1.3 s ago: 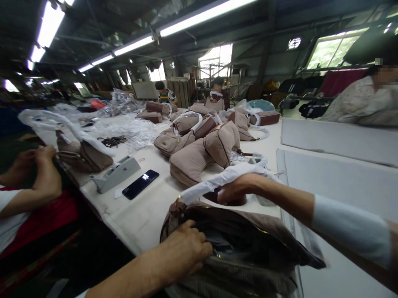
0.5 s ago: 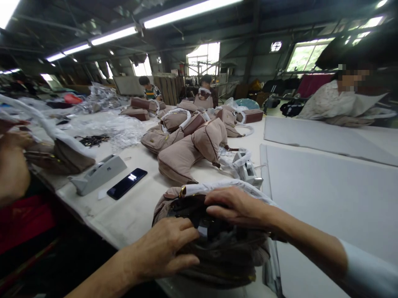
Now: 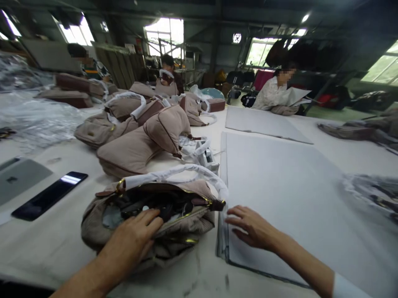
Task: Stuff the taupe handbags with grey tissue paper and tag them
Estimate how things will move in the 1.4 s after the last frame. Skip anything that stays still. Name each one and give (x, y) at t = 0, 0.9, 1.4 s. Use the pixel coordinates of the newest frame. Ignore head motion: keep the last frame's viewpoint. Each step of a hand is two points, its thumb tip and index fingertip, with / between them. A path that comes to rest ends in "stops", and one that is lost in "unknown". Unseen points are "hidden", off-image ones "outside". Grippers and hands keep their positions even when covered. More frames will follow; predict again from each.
left hand: (144, 232)/(161, 224) (320, 290)/(299, 239) (296, 287)/(292, 273)
right hand: (237, 225)/(233, 223) (260, 220)/(264, 220) (254, 218)/(249, 211)

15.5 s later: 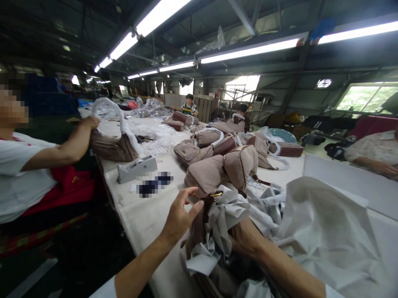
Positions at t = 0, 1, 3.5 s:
taupe handbag with gold zipper: (221, 261) (231, 278) (244, 271)
grey tissue paper: (298, 236) (307, 247) (324, 263)
left hand: (200, 201)/(200, 193) (215, 241)/(217, 248) (232, 253)/(241, 237)
right hand: (214, 230)/(209, 219) (227, 236)/(222, 246) outside

